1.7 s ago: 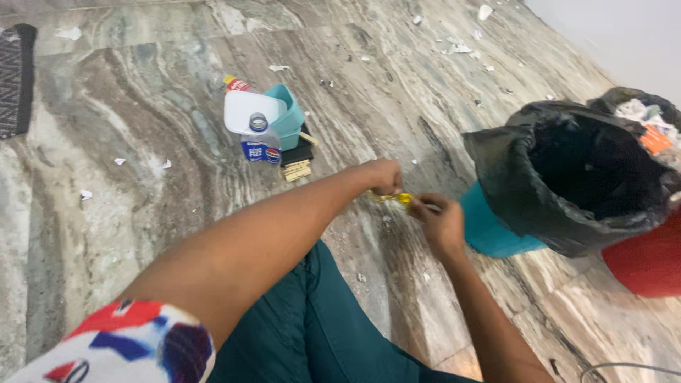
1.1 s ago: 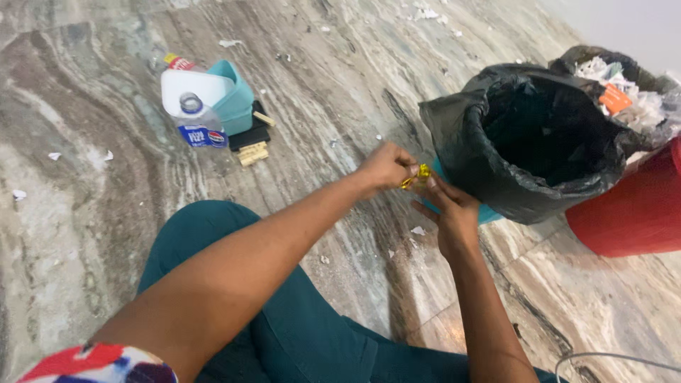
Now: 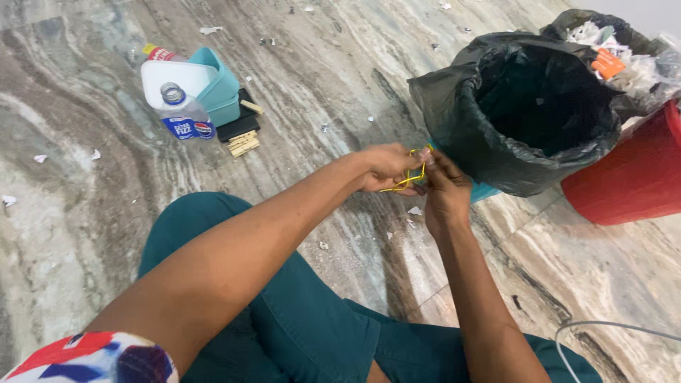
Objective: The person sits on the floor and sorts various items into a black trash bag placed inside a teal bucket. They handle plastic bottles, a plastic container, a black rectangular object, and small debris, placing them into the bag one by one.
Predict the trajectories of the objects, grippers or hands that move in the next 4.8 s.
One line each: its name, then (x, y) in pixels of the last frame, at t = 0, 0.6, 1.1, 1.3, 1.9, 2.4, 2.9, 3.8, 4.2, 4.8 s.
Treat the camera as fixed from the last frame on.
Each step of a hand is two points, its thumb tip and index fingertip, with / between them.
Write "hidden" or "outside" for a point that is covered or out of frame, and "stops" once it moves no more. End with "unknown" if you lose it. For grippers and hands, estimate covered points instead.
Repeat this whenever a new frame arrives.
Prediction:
shiny gold ribbon: (413, 176) (406, 149) (402, 159) (400, 170) (421, 154) (421, 146) (468, 97) hidden hidden hidden
left hand: (424, 153)/(421, 171) (408, 158)/(409, 153) (400, 125)/(406, 135) (409, 133)/(420, 150) (438, 155)/(428, 162) (431, 139)/(430, 140) (455, 74)/(488, 64) (519, 108)/(520, 103) (540, 77)/(550, 84) (314, 128)/(312, 124)
right hand: (431, 159)/(426, 152) (409, 159)/(412, 143) (398, 171)/(399, 146) (407, 166)/(405, 149) (434, 154)/(433, 153) (433, 141)/(432, 131) (457, 109)/(481, 75) (521, 129)/(523, 126) (554, 121)/(577, 109) (359, 140)/(371, 137)

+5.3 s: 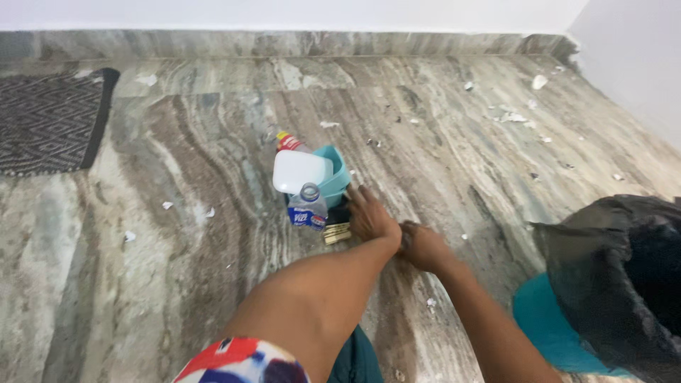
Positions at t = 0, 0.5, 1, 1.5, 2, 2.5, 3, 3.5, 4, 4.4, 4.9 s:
white plastic lid: (301, 171) (301, 171) (301, 171) (301, 171) (301, 171) (301, 171) (301, 171) (301, 171) (301, 171) (324, 173) (379, 205)
teal plastic container: (333, 169) (333, 169) (333, 169) (333, 169) (333, 169) (333, 169) (333, 169) (333, 169) (335, 153) (347, 172) (401, 202)
teal plastic container: (334, 197) (334, 197) (334, 197) (334, 197) (334, 197) (334, 197) (334, 197) (334, 197) (338, 180) (346, 203) (395, 238)
clear bottle with red and yellow label: (288, 143) (288, 143) (288, 143) (288, 143) (288, 143) (288, 143) (288, 143) (288, 143) (295, 122) (304, 145) (352, 170)
black phone case: (339, 207) (339, 207) (339, 207) (339, 207) (339, 207) (339, 207) (339, 207) (339, 207) (337, 192) (351, 214) (369, 242)
small black rectangular object: (338, 216) (338, 216) (338, 216) (338, 216) (338, 216) (338, 216) (338, 216) (338, 216) (361, 224) (380, 230) (405, 238)
wooden clothespin: (358, 200) (358, 200) (358, 200) (409, 206) (481, 215) outside hidden hidden hidden hidden hidden
left hand: (377, 206)/(359, 185) (376, 207)/(363, 188) (382, 204)/(376, 174) (391, 195)/(393, 199) (473, 192)/(466, 198) (637, 246)/(626, 235) (307, 86)/(292, 76) (246, 147)/(241, 145) (310, 126)/(300, 110) (321, 155)/(311, 142) (367, 175)/(358, 163)
right hand: (396, 250)/(400, 224) (396, 253)/(400, 226) (401, 248)/(401, 219) (400, 256)/(418, 202) (460, 211)/(478, 187) (658, 257)/(666, 240) (537, 251)/(545, 251) (333, 243)/(365, 172) (316, 222)/(366, 162) (322, 223)/(373, 163) (377, 256)/(432, 196)

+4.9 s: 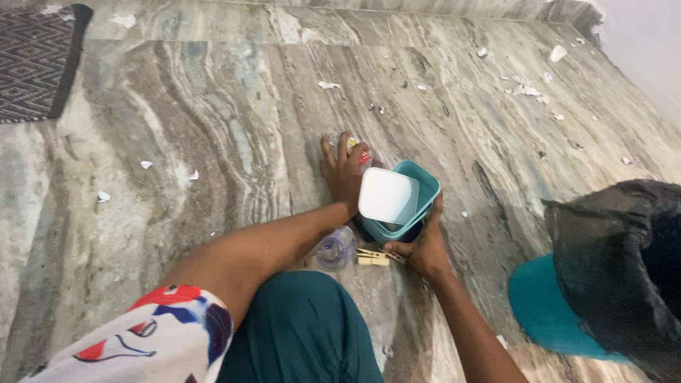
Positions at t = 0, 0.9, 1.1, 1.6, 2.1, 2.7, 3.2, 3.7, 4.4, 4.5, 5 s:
clear bottle with blue Pepsi label: (333, 250) (333, 212) (390, 175) outside outside outside (617, 290) (593, 279) (653, 303) stops
white plastic lid: (387, 196) (400, 221) (400, 221) (400, 221) (400, 221) (400, 221) (400, 221) (400, 221) (400, 221) (400, 221) (406, 212)
teal plastic container: (411, 193) (419, 211) stops
teal plastic container: (398, 228) (396, 243) stops
clear bottle with red and yellow label: (359, 153) (356, 171) stops
black phone case: (372, 232) hidden hidden hidden (379, 249) stops
small black rectangular object: (411, 232) (421, 256) stops
teal bucket lined with black bag: (609, 277) (609, 277) (609, 277) (609, 277) (606, 293) (614, 302) (607, 305) (629, 312) (666, 332) stops
left hand: (374, 160)/(366, 145) (350, 185)/(352, 196) (372, 144)/(369, 162) outside outside (623, 366)/(614, 337) (580, 337)/(599, 317) (614, 319)/(636, 278) (551, 231)/(555, 215) (481, 214)/(480, 199) (400, 211)/(372, 175)
right hand: (380, 248)/(444, 189) (338, 253)/(356, 187) (374, 224)/(424, 173) outside outside outside (639, 304)/(647, 293) (613, 283)/(634, 268) outside outside (428, 227)/(440, 210)

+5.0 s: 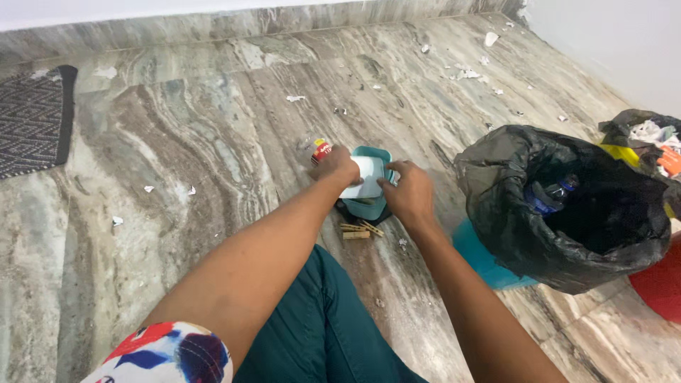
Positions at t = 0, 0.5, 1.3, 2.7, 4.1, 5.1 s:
white plastic lid: (364, 177) (391, 96) (574, 222) (533, 204) stops
teal plastic container: (371, 176) (371, 176) (371, 176) (367, 173) (435, 166) (439, 231)
teal plastic container: (367, 209) (367, 209) (367, 209) (365, 202) (378, 188) (378, 188)
wooden clothespin: (364, 200) (364, 200) (364, 200) (364, 200) hidden (513, 174)
left hand: (362, 179)/(335, 154) (385, 97)/(374, 85) (570, 189)/(575, 186) (348, 150)/(343, 145) (430, 159)/(417, 145) (509, 161)/(508, 162)
right hand: (380, 183)/(388, 168) (405, 123)/(436, 103) (599, 216)/(592, 205) (377, 181)/(376, 177) (442, 177)/(432, 164) (517, 176)/(514, 163)

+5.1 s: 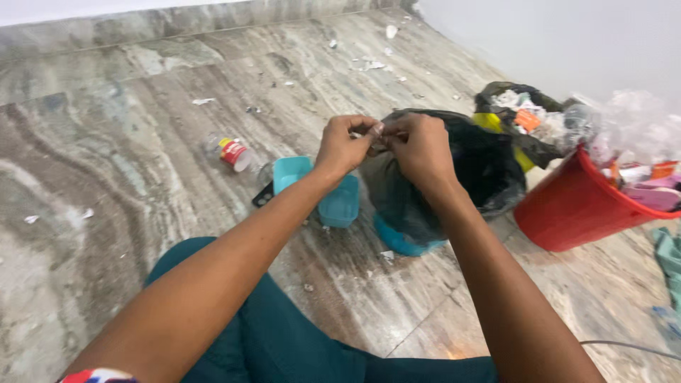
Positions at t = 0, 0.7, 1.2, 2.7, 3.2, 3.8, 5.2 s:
teal plastic container: (339, 201) (339, 201) (338, 189) (447, 172) (427, 179) hidden hidden
teal plastic container: (292, 174) (292, 174) (292, 174) (292, 174) (292, 174) (292, 174) (341, 170)
black phone case: (265, 195) (265, 195) (265, 195) (265, 195) (265, 195) (265, 195) (288, 185)
teal bucket lined with black bag: (442, 181) (442, 181) (442, 181) (429, 164) (432, 160) (429, 168) (429, 168)
left hand: (381, 127)/(383, 129) (349, 134)/(346, 129) (328, 183)/(324, 167) (385, 130)/(396, 111) (399, 143)/(402, 132) (285, 140)/(278, 124) (294, 194)/(286, 178)
right hand: (387, 138)/(383, 127) (449, 152)/(448, 146) (346, 212)/(343, 190) (477, 166)/(456, 161) (452, 189)/(449, 184) (359, 123)/(351, 118) (351, 179)/(356, 174)

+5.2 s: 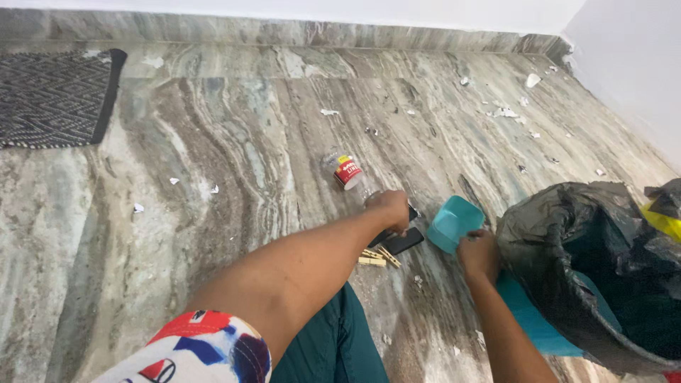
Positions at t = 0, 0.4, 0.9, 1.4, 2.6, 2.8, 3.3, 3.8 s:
black phone case: (396, 222) (395, 206) (386, 217) (386, 217) (386, 217) (395, 209) (388, 206) (387, 215)
wooden clothespin: (388, 256) (387, 247) (415, 206) (588, 208) hidden hidden hidden hidden
bunch of wooden clothespins: (371, 259) (371, 259) (371, 259) (371, 259) (371, 259) (371, 259) (369, 245) (368, 254)
left hand: (400, 235)/(395, 214) (387, 228)/(393, 217) (398, 207)/(393, 204) (551, 204)/(562, 183) (465, 210)/(471, 209) (387, 223)/(395, 204) (367, 196)/(367, 194) (355, 210)/(351, 209)
right hand: (463, 237)/(470, 233) (395, 257)/(402, 255) (425, 216)/(425, 217) (596, 225)/(598, 210) (498, 229)/(498, 225) (414, 250)/(415, 242) (384, 240)/(387, 235) (389, 236)/(387, 226)

